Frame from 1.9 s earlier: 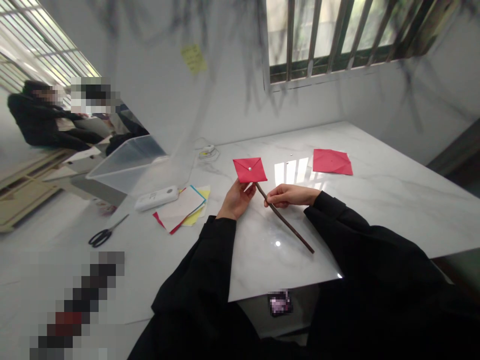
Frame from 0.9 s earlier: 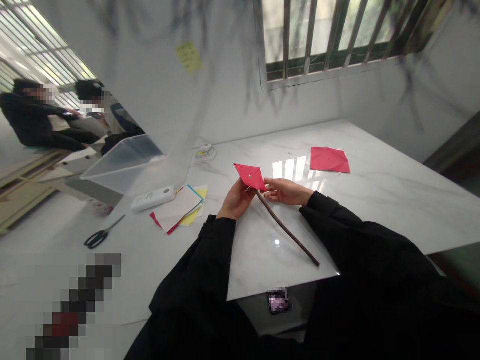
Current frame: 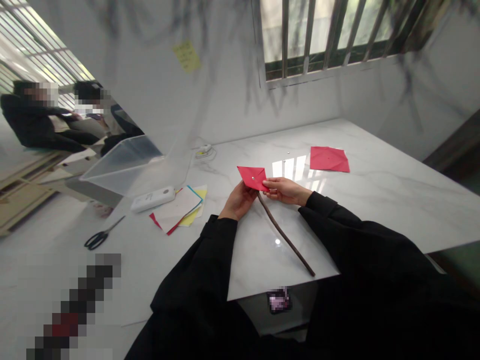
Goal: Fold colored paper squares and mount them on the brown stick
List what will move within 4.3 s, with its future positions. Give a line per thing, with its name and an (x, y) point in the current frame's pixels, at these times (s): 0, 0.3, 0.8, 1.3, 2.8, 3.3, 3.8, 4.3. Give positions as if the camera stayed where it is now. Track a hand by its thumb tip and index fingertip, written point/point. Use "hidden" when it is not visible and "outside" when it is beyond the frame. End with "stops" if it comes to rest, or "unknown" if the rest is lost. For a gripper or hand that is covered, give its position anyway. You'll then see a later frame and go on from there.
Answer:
brown stick: (281, 233) (280, 233) (278, 235) (276, 236) (273, 240) stops
small white pin: (253, 178) (253, 177) (253, 178) (253, 177) (254, 178) (259, 180) (260, 182) (273, 178)
left hand: (250, 177)/(252, 178) (251, 177)/(251, 179) (251, 177)/(251, 179) (251, 177)/(251, 179) (255, 180)/(252, 176) (261, 181)/(257, 175) (262, 182)/(258, 177) (253, 180)/(248, 176)
right hand: (261, 183)/(260, 184) (261, 183)/(260, 184) (261, 183)/(261, 184) (262, 183)/(262, 184) (263, 181)/(263, 179) (260, 184)/(257, 179) (262, 184)/(260, 183) (274, 178)/(272, 179)

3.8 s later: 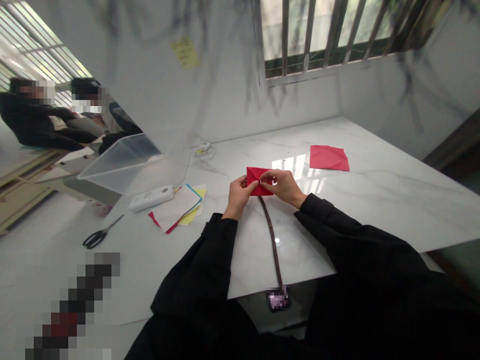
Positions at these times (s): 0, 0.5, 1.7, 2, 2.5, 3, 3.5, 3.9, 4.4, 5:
red folded paper square: (259, 181) (252, 179) (251, 178) (253, 180) (259, 175) (260, 169) (266, 171) (269, 169) (259, 171) (258, 173)
small white pin: (260, 181) (273, 177) (285, 166) hidden hidden hidden hidden hidden hidden hidden
left hand: (261, 181)/(258, 176) (252, 179)/(248, 175) (251, 178)/(248, 175) (250, 174)/(249, 175) (256, 182)/(246, 168) (248, 174)/(252, 175) (253, 179)/(252, 181) (259, 179)/(260, 175) (253, 180)/(249, 170) (248, 179)/(248, 168)
right hand: (262, 183)/(260, 182) (274, 177)/(272, 178) (285, 166)/(285, 165) (265, 179)/(267, 171) (269, 171)/(274, 168) (270, 176)/(276, 154) (277, 169)/(279, 155) (280, 168)/(283, 158) (280, 170)/(277, 164) (276, 179)/(267, 166)

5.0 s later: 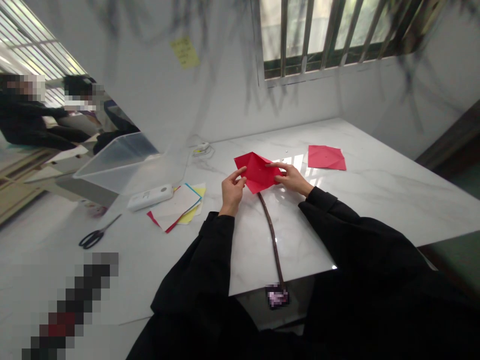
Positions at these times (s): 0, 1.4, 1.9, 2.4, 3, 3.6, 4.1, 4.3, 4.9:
red folded paper square: (257, 172) (258, 169) (259, 169) (278, 159) (322, 159) stops
left hand: (248, 178)/(247, 168) (239, 174)/(238, 162) (240, 175)/(240, 164) (240, 175)/(240, 167) (246, 177)/(247, 175) (255, 187)/(253, 189) (243, 186)/(245, 185) (220, 191)/(218, 184) (182, 209)/(180, 209)
right hand: (275, 178)/(266, 166) (276, 169)/(276, 151) (276, 166)/(275, 154) (288, 156)/(285, 155) (303, 169)/(311, 157) (283, 168)/(282, 157) (282, 166)/(279, 153) (283, 167)/(285, 150) (284, 161)/(285, 157)

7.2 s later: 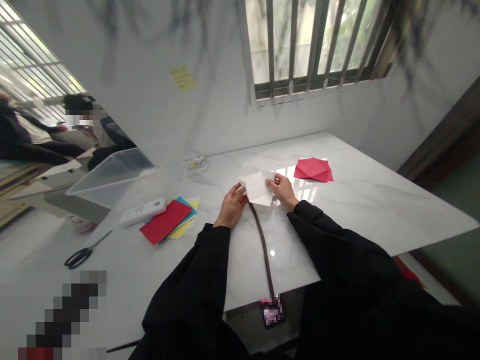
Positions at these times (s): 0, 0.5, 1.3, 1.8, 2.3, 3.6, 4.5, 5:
white paper square: (257, 188) (249, 192) (246, 190) (248, 194) (258, 184) (251, 184) (249, 181) (248, 191)
left hand: (246, 187)/(245, 182) (249, 190)/(245, 186) (252, 191)/(247, 187) (252, 191)/(249, 189) (254, 198)/(250, 185) (256, 195)/(239, 177) (253, 190)/(249, 185) (245, 186)/(242, 182)
right hand: (267, 180)/(271, 182) (259, 178)/(258, 182) (252, 189)/(257, 194) (252, 194)/(254, 195) (261, 184)/(262, 186) (258, 190)/(267, 199) (258, 186)/(258, 197) (259, 191)/(260, 203)

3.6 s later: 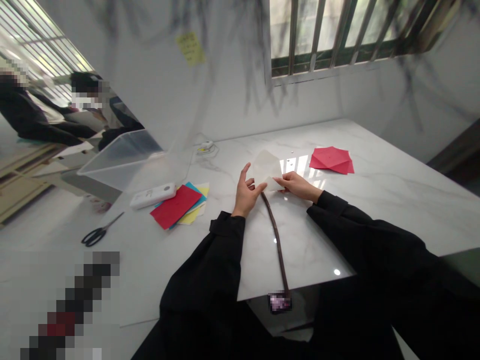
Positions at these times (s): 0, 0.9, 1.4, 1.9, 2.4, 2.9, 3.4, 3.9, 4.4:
white paper square: (265, 172) (261, 168) (261, 179) (261, 183) (261, 180) (259, 174) (258, 181) (259, 183) (260, 185)
left hand: (268, 184)/(250, 164) (265, 178)/(260, 173) (257, 173)/(253, 170) (259, 175)/(245, 165) (253, 171)/(256, 173) (244, 172)/(244, 164) (249, 172)/(247, 171) (248, 170)/(250, 173) (258, 176)/(253, 175)

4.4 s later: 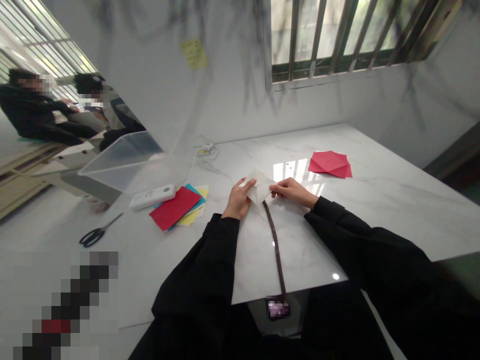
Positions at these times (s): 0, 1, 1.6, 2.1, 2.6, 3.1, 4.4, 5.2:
white paper square: (259, 187) (267, 185) (264, 181) (266, 183) (269, 182) (269, 186) (267, 182) (269, 185)
left hand: (257, 179)/(253, 178) (255, 177)/(250, 180) (262, 184)/(254, 178) (269, 188)/(256, 172) (258, 179)/(254, 175) (260, 180)/(254, 176) (252, 179)/(249, 178) (254, 178)/(247, 177)
right hand: (269, 187)/(273, 198) (269, 187)/(269, 188) (269, 185)/(271, 188) (268, 188)/(271, 191) stops

